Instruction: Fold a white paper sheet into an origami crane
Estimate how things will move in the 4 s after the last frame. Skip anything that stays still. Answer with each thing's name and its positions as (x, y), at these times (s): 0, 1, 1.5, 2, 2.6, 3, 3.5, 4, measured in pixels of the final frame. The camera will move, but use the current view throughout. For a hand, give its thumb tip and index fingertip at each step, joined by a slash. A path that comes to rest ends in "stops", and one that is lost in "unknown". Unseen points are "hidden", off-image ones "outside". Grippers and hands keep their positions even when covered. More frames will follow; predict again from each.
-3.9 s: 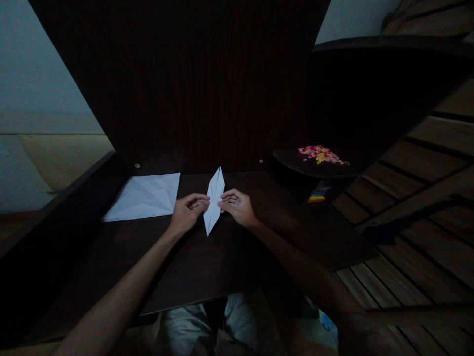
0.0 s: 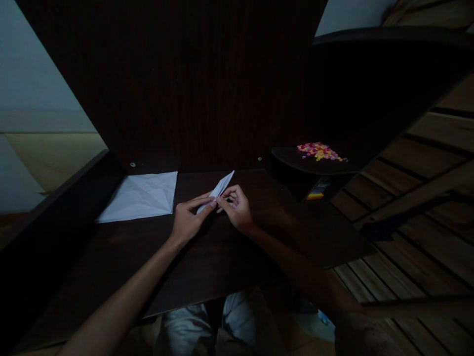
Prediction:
left hand: (216, 204)/(216, 198) (209, 199)/(210, 193) (208, 196)/(206, 193) (208, 197)/(208, 196) (207, 194)/(210, 195) (208, 196)/(213, 196) stops
right hand: (217, 201)/(225, 197) (217, 200)/(221, 199) (217, 199)/(219, 201) (216, 198)/(216, 206) (218, 196)/(223, 191) (220, 194)/(218, 195) stops

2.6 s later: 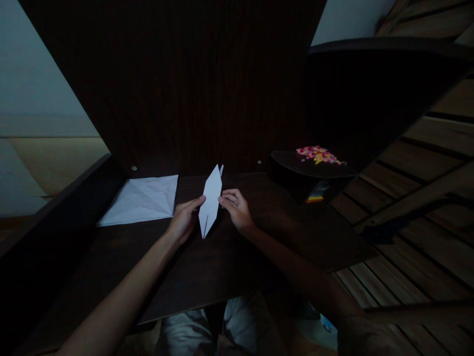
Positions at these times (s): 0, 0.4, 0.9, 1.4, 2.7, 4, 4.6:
left hand: (208, 197)/(211, 199) (209, 199)/(214, 199) (209, 199)/(212, 199) (210, 201)/(212, 197) (211, 203)/(209, 202) stops

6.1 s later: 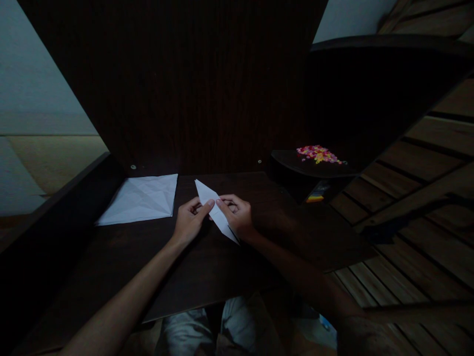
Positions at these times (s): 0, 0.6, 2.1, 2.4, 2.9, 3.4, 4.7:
white folded origami paper: (216, 210) (203, 201) (206, 209) (209, 220) (213, 209) (215, 206) (215, 200)
left hand: (215, 203)/(215, 203) (195, 191)/(193, 199) (208, 200)/(206, 203) (216, 205)/(212, 216) (216, 206)/(214, 211) (214, 204)/(211, 213) (215, 211)/(207, 186)
right hand: (218, 203)/(217, 201) (211, 210)/(214, 210) (218, 203)/(218, 211) (209, 217)/(218, 221) (216, 203)/(222, 211) (219, 199)/(221, 208) (217, 206)/(214, 193)

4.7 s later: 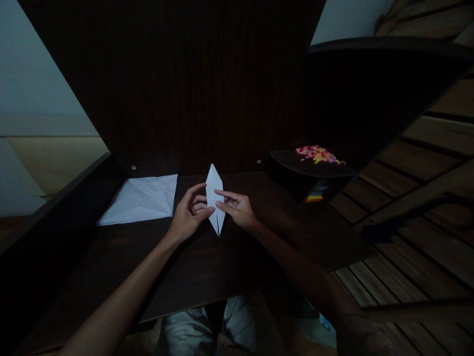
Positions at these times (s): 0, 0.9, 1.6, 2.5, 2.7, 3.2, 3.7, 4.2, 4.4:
white folded origami paper: (215, 200) (213, 203) (214, 205) (219, 215) (216, 218) (220, 223) (219, 224) stops
left hand: (214, 210)/(206, 185) (212, 204)/(209, 198) (212, 205)/(210, 211) (219, 211)/(216, 220) (216, 205)/(215, 216) (226, 223)/(227, 222) (226, 230)/(227, 232) (220, 236)/(222, 234) (218, 236)/(220, 234)
right hand: (216, 206)/(214, 193) (214, 205)/(218, 204) (215, 202)/(217, 205) (221, 197)/(225, 207) (220, 196)/(224, 210) (223, 193)/(215, 202) (229, 189)/(220, 192) (231, 198)/(220, 193) (232, 196)/(220, 193)

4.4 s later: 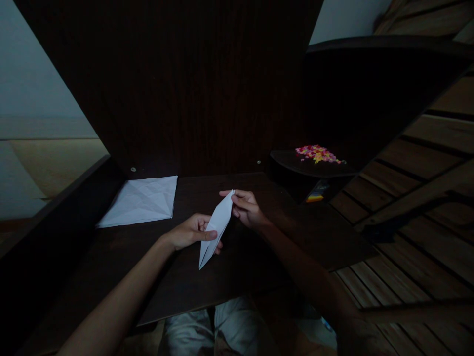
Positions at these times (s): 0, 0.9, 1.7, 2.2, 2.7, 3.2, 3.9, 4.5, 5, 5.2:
white folded origami paper: (216, 227) (211, 208) (208, 203) (211, 204) (211, 205) (213, 206) (213, 209) (212, 223) (205, 211) (202, 204)
left hand: (218, 237)/(220, 235) (218, 212)/(220, 207) (204, 197)/(207, 207) (208, 204)/(208, 210) (210, 205)/(207, 213) (212, 206)/(211, 209) (212, 208)/(211, 212) (205, 202)/(203, 209) (193, 192)/(188, 203) (187, 189)/(184, 200)
right hand: (231, 197)/(220, 194) (219, 201)/(218, 199) (214, 205)/(217, 206) (218, 202)/(220, 205) (218, 202)/(220, 204) (216, 204)/(220, 207) (213, 207)/(218, 210) (211, 221)/(211, 220) (207, 221)/(212, 214) (209, 220)/(211, 212)

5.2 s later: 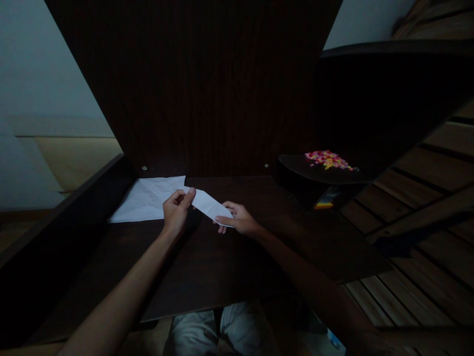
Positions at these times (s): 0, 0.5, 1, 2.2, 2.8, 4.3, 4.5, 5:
white folded origami paper: (209, 206) (209, 202) (212, 199) (219, 222) (224, 211) (221, 215) (222, 217) (220, 219)
left hand: (195, 190)/(192, 200) (187, 186)/(187, 192) (195, 190)/(195, 199) (217, 208)/(214, 213) (220, 209)/(220, 214) (219, 208)/(214, 215) stops
right hand: (215, 222)/(217, 214) (223, 208)/(221, 208) (226, 204)/(225, 206) (218, 215)/(215, 224) (225, 203)/(221, 214) (223, 204)/(228, 213) (225, 202)/(230, 212) (223, 205)/(229, 215)

